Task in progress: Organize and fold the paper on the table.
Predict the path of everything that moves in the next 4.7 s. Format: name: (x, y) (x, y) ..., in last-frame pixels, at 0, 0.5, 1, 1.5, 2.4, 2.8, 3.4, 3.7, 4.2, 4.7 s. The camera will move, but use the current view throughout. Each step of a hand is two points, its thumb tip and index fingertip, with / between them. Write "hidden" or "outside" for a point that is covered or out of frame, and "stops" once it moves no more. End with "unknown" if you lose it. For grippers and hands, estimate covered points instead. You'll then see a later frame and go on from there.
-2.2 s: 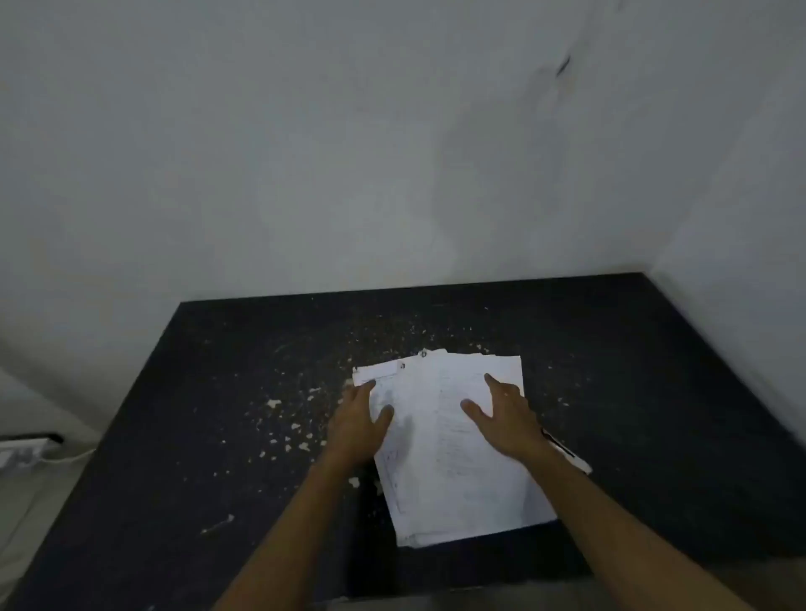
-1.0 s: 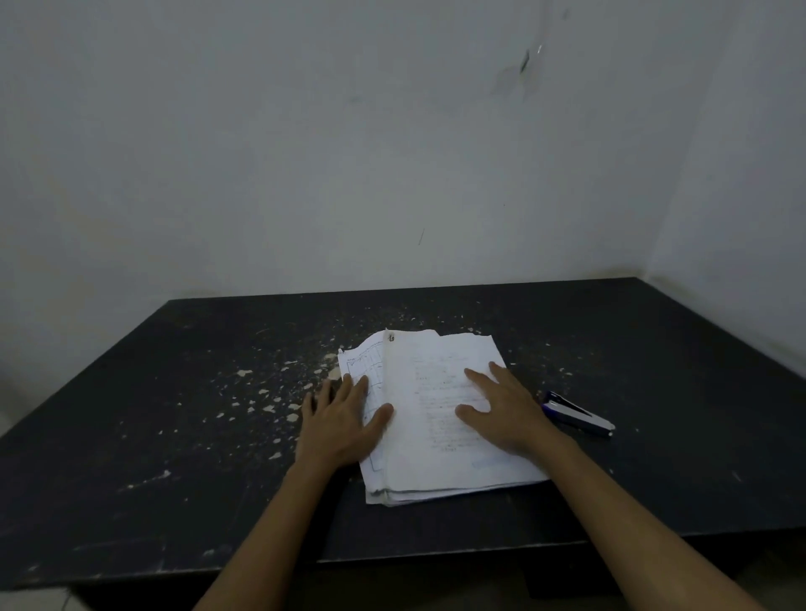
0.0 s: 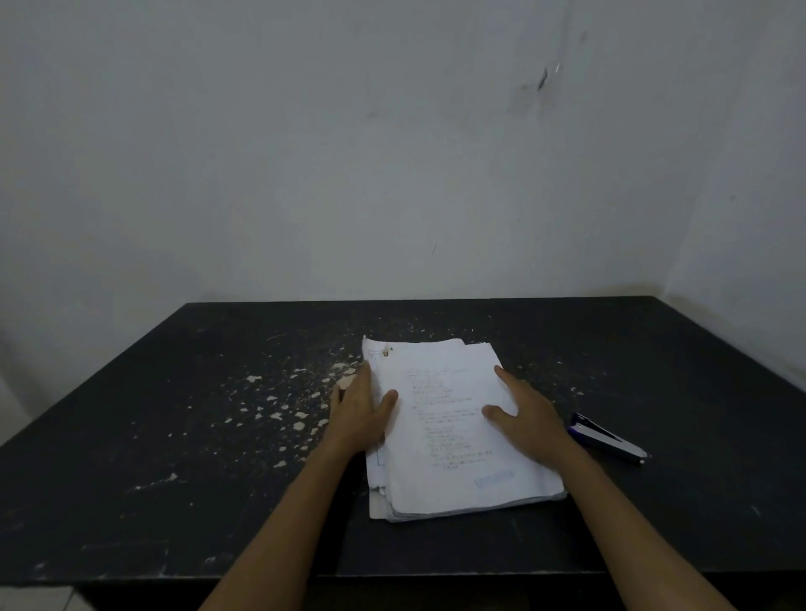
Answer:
stack of white papers: (447, 422) (449, 425) (446, 421) (444, 387) (431, 327) (432, 349) stops
left hand: (393, 389)/(362, 360) (403, 396)/(364, 369) (395, 385)/(379, 383) (394, 358)/(397, 349) (371, 301)/(359, 277) (383, 318)/(371, 297) (368, 279)/(383, 278) (377, 283)/(389, 291) (362, 278)/(373, 290) (377, 306)/(368, 306)
right hand: (485, 406)/(498, 367) (482, 410)/(492, 370) (476, 413)/(491, 373) (492, 352)/(493, 342) (503, 302)/(502, 292) (508, 291)/(533, 258) (421, 254)/(417, 200) (426, 254)/(415, 207) (511, 294)/(501, 291) (507, 304)/(501, 304)

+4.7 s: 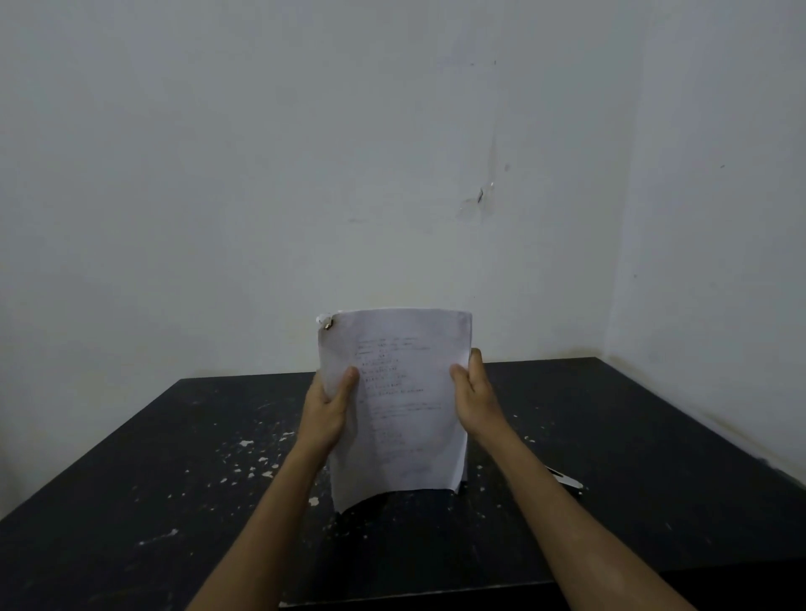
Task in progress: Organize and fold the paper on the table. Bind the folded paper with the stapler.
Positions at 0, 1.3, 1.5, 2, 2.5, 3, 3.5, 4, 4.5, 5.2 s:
purple and white stapler: (563, 480) (563, 480) (547, 477) (546, 471) (517, 327) (487, 308) (463, 313) stops
left hand: (356, 367)/(349, 369) (438, 312)/(431, 317) (440, 312)/(433, 316) (440, 312)/(433, 319) (441, 312)/(435, 319) (439, 307)/(435, 316) (440, 310)/(436, 315) (440, 309)/(439, 315) (445, 311)/(441, 313) (450, 308)/(450, 311)
right hand: (455, 363)/(451, 363) (521, 438)/(522, 423) (539, 481)/(551, 458) (544, 474)/(549, 467) (512, 333)/(512, 318) (467, 320)/(471, 296) (453, 326)/(455, 304) (460, 336)/(465, 313) (463, 335)/(465, 312) (459, 332)/(473, 309)

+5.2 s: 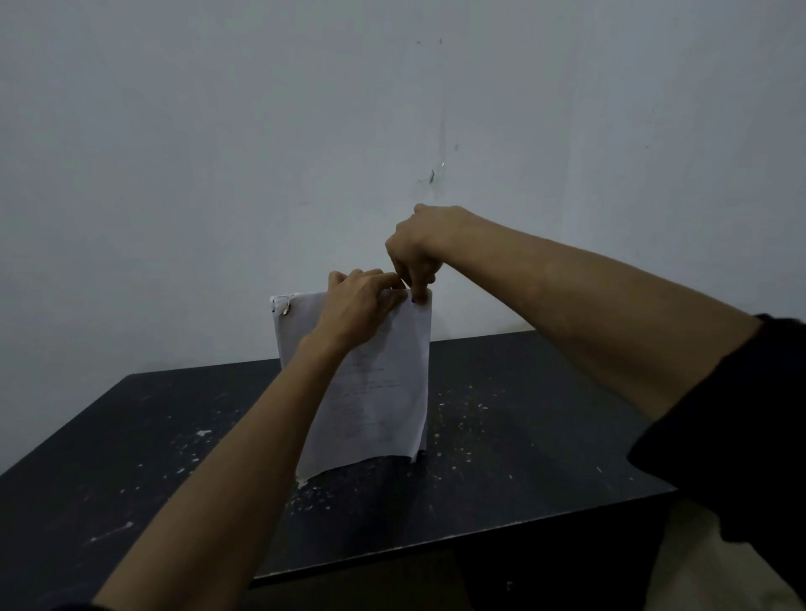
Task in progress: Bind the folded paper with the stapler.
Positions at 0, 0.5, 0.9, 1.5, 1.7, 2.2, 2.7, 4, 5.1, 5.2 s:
stack of white papers: (360, 382) (359, 381) (359, 382) (359, 382) (359, 383) (362, 382) (357, 384) (401, 381) (390, 392) (393, 392)
purple and white stapler: (414, 283) (411, 288) (410, 285) (409, 286) (408, 286) (423, 290) (432, 280) (417, 254) (429, 241) (427, 240)
left hand: (400, 283)/(401, 287) (397, 285)/(398, 291) (395, 285)/(398, 290) (394, 285)/(397, 288) (393, 283)/(395, 286) (398, 286)/(398, 287) (390, 282)/(389, 286) (377, 242)/(391, 262) (378, 251)/(397, 264) (376, 251)/(395, 266)
right hand: (410, 306)/(422, 283) (407, 309)/(419, 287) (412, 305)/(418, 286) (409, 305)/(416, 284) (405, 302)/(413, 282) (418, 313)/(430, 293) (411, 303)/(425, 296) (383, 258)/(386, 259) (396, 237)/(401, 251) (394, 238)/(400, 250)

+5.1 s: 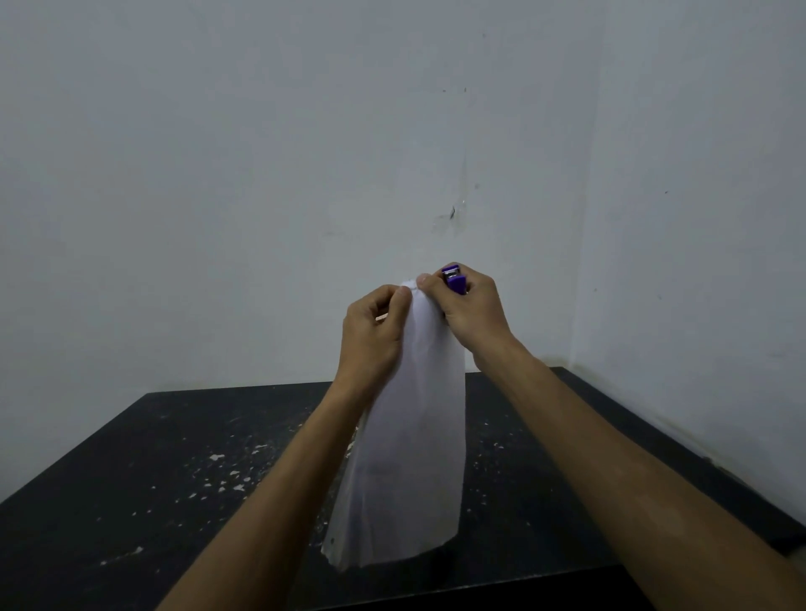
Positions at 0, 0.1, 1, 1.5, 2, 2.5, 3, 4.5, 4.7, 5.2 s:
stack of white papers: (409, 428) (412, 429) (375, 390) (351, 419) (360, 427) (366, 437) (371, 440) (381, 437) stops
purple and white stapler: (455, 281) (452, 280) (461, 304) (445, 335) (462, 336) (465, 323) (464, 316) (463, 360) (457, 348) (454, 339)
left hand: (404, 288)/(421, 301) (401, 287)/(419, 303) (399, 274)/(393, 258) (394, 302)/(389, 307) (405, 320)/(398, 326) (415, 324)/(412, 329) (423, 326)/(421, 328) stops
right hand: (421, 275)/(426, 288) (420, 275)/(424, 288) (424, 285)/(422, 287) (415, 320)/(409, 319) (447, 315)/(441, 307) (470, 312)/(472, 301) (463, 304)/(467, 297) (439, 329)/(444, 332) (432, 325)/(436, 323) (436, 325)/(438, 323)

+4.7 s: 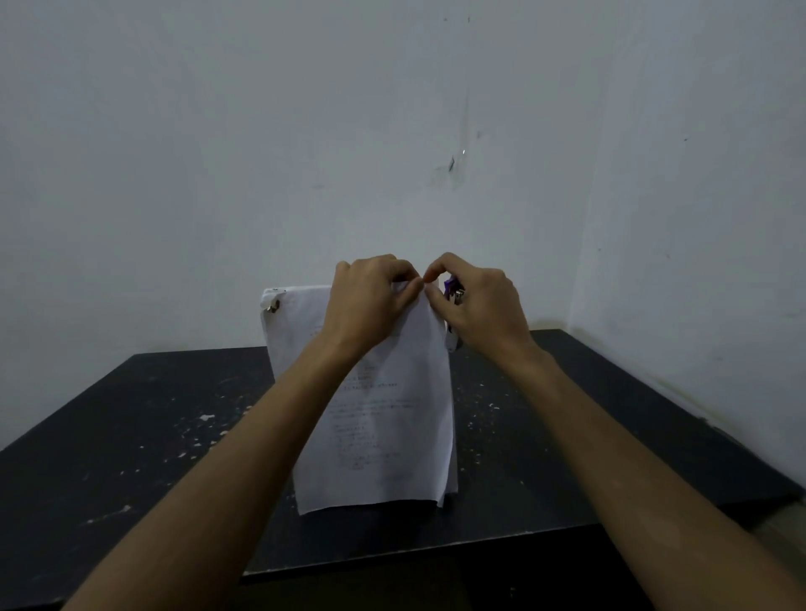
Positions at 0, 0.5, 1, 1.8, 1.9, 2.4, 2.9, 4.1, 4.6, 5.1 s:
stack of white papers: (373, 398) (372, 398) (369, 399) (365, 398) (366, 402) (367, 406) (365, 392) (362, 399) (362, 397) (359, 362)
purple and white stapler: (453, 305) (450, 295) (454, 306) (514, 448) (512, 463) (512, 465) (501, 392) (435, 278) (451, 310) (459, 302)
left hand: (419, 273)/(417, 277) (421, 276)/(419, 282) (407, 273)/(406, 280) (412, 290)/(401, 299) (415, 299)/(405, 307) (418, 305)/(408, 312) (408, 274)/(404, 282) (411, 277)/(409, 278) (404, 282)/(397, 275) (302, 327)/(301, 334)
right hand: (426, 280)/(431, 278) (431, 280)/(433, 279) (438, 278)/(436, 283) (487, 430)/(489, 437) (489, 443)/(489, 450) (492, 441)/(490, 448) (475, 374)/(477, 366) (421, 297)/(420, 264) (417, 312)/(422, 327) (428, 300)/(432, 313)

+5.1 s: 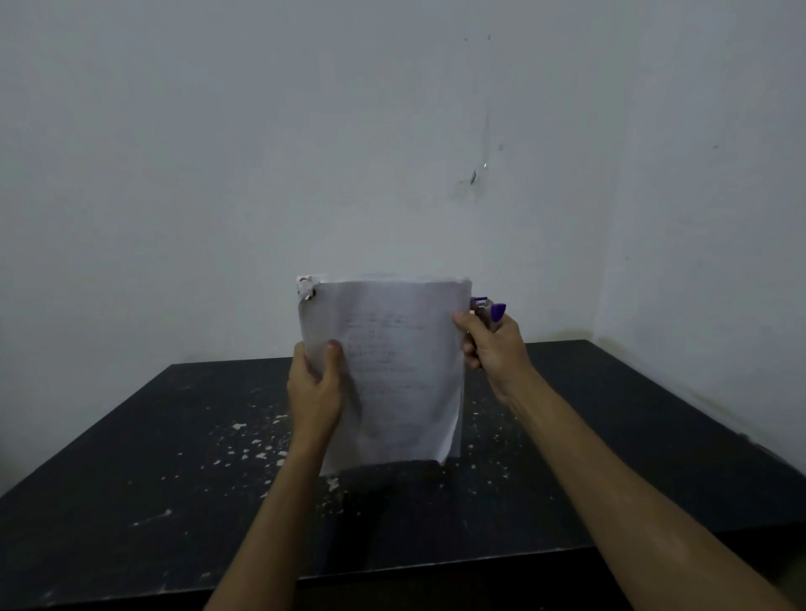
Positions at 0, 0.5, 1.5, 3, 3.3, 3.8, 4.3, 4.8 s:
purple and white stapler: (486, 315) (467, 336) (463, 362) (474, 346) (477, 288) (453, 294) (448, 295) (445, 290)
left hand: (334, 340)/(332, 347) (330, 361)/(327, 356) (418, 309)/(410, 273) (417, 289)/(411, 301) (419, 287)/(414, 298) (420, 289)/(418, 296) stops
right hand: (455, 313)/(459, 326) (448, 343)/(448, 349) (445, 365)/(443, 370) (449, 347)/(450, 342) (466, 294)/(471, 287) (446, 307)/(437, 283) (444, 317)/(440, 291) (446, 315)/(444, 294)

